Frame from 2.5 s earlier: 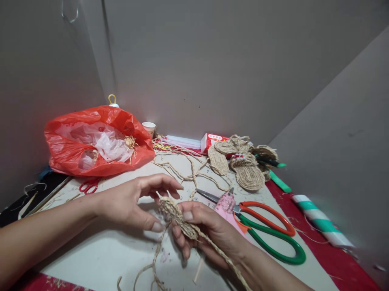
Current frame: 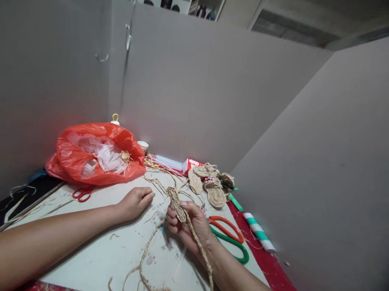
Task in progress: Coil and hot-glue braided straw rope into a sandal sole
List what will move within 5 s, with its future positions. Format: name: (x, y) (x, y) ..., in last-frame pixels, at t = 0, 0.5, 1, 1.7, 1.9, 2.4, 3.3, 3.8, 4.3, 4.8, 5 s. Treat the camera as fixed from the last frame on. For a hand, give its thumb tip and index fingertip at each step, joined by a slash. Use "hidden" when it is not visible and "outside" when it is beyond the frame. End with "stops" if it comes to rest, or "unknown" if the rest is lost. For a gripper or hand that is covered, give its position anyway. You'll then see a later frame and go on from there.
coiled straw sole with trailing braided rope: (177, 205) (153, 208) (157, 209) (154, 209) (152, 213) (143, 217) (140, 211) (142, 216) (144, 225) (141, 219) (143, 223)
pink hot glue gun: (203, 213) (203, 213) (203, 213) (203, 213) (203, 213) (203, 213) (203, 213) (204, 230) (272, 239) (287, 245) (295, 248)
left hand: (156, 195)/(147, 203) (156, 190)/(158, 186) unknown
right hand: (179, 201)/(177, 209) (156, 203)/(149, 213) (158, 201)/(150, 199) (157, 204)/(148, 200) (153, 207)/(144, 203) (146, 217)/(140, 222) (162, 223)/(158, 216) (206, 252)/(204, 242) (246, 254)/(250, 231) unknown

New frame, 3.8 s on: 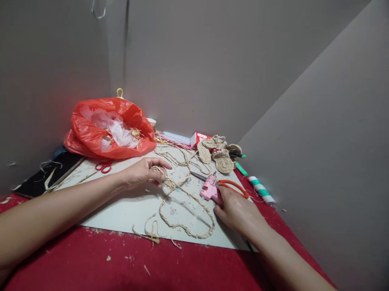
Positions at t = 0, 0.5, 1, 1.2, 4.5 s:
coiled straw sole with trailing braided rope: (164, 179) (168, 185) (164, 181) (166, 184) (164, 190)
pink hot glue gun: (213, 192) (274, 191) (286, 191) (291, 191) hidden
left hand: (167, 181)/(170, 170) (168, 186)/(173, 175) (166, 181)/(169, 173) (167, 185)/(172, 176) (164, 192)/(174, 184)
right hand: (219, 205)/(216, 198) (258, 198)/(261, 182) unknown

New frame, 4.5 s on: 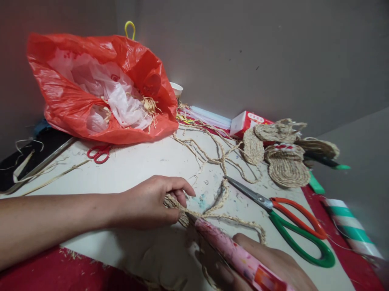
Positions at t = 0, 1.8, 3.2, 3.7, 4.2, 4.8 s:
coiled straw sole with trailing braided rope: (177, 209) (179, 198) (179, 193) (179, 190) (192, 203) (211, 257)
left hand: (175, 214)/(195, 202) (179, 200)/(191, 188) (184, 198)/(188, 181) (184, 194)/(187, 177) (199, 209)/(202, 185) (219, 266)/(217, 225)

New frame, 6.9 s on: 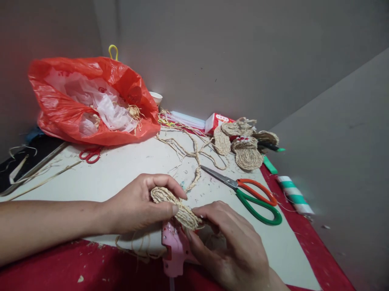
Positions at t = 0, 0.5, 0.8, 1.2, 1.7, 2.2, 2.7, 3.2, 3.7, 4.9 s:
coiled straw sole with trailing braided rope: (176, 208) (176, 212) (176, 214) (175, 216) (176, 224) (174, 226) (175, 208) (174, 206) (176, 205) (208, 260)
left hand: (178, 210)/(184, 202) (182, 215)/(181, 208) (181, 217)/(181, 210) (182, 219)/(181, 213) (180, 231)/(192, 203) (175, 240)/(193, 214) (180, 217)/(187, 200) (180, 214)/(188, 200) (189, 218)/(192, 200) outside/(237, 273)
right hand: (193, 224)/(192, 221) (184, 225)/(186, 217) (184, 231)/(186, 221) (187, 228)/(187, 222) (187, 234)/(182, 227) (183, 239)/(175, 222) (196, 224)/(197, 207) (196, 218)/(199, 210) (201, 218)/(202, 212) (245, 270)/(241, 259)

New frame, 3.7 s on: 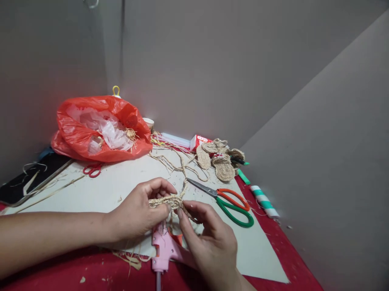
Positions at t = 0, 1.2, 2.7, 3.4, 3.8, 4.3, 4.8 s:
coiled straw sole with trailing braided rope: (165, 203) (180, 222) (166, 188) (168, 176) (173, 176) (177, 170) (175, 172)
left hand: (174, 210)/(176, 198) (194, 234)/(191, 220) (177, 174)/(171, 178) (176, 161)/(174, 167) (179, 161)/(177, 168) (171, 144)/(171, 149) (184, 168)/(176, 167)
right hand: (184, 213)/(184, 207) (201, 228)/(200, 225) (174, 181)/(176, 176) (175, 170)/(174, 165) (179, 169)/(178, 164) (185, 164)/(186, 159) (183, 167)/(187, 162)

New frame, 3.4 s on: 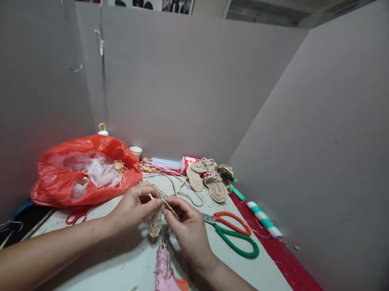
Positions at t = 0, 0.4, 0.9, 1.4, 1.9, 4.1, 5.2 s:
coiled straw sole with trailing braided rope: (156, 218) (162, 216) (166, 209) (164, 212) (163, 207) (161, 226) (165, 223)
pink hot glue gun: (166, 275) (166, 275) (166, 275) (166, 275) (166, 275) hidden (216, 258)
left hand: (162, 200)/(162, 206) (166, 198)/(166, 206) (156, 182)/(158, 185) (172, 207)/(164, 205) (169, 199)/(165, 200) (171, 215)/(169, 211) (167, 227)/(168, 224)
right hand: (163, 209)/(162, 204) (167, 207)/(166, 201) (172, 200)/(173, 194) (171, 204)/(175, 198) (169, 204)/(169, 192) unknown

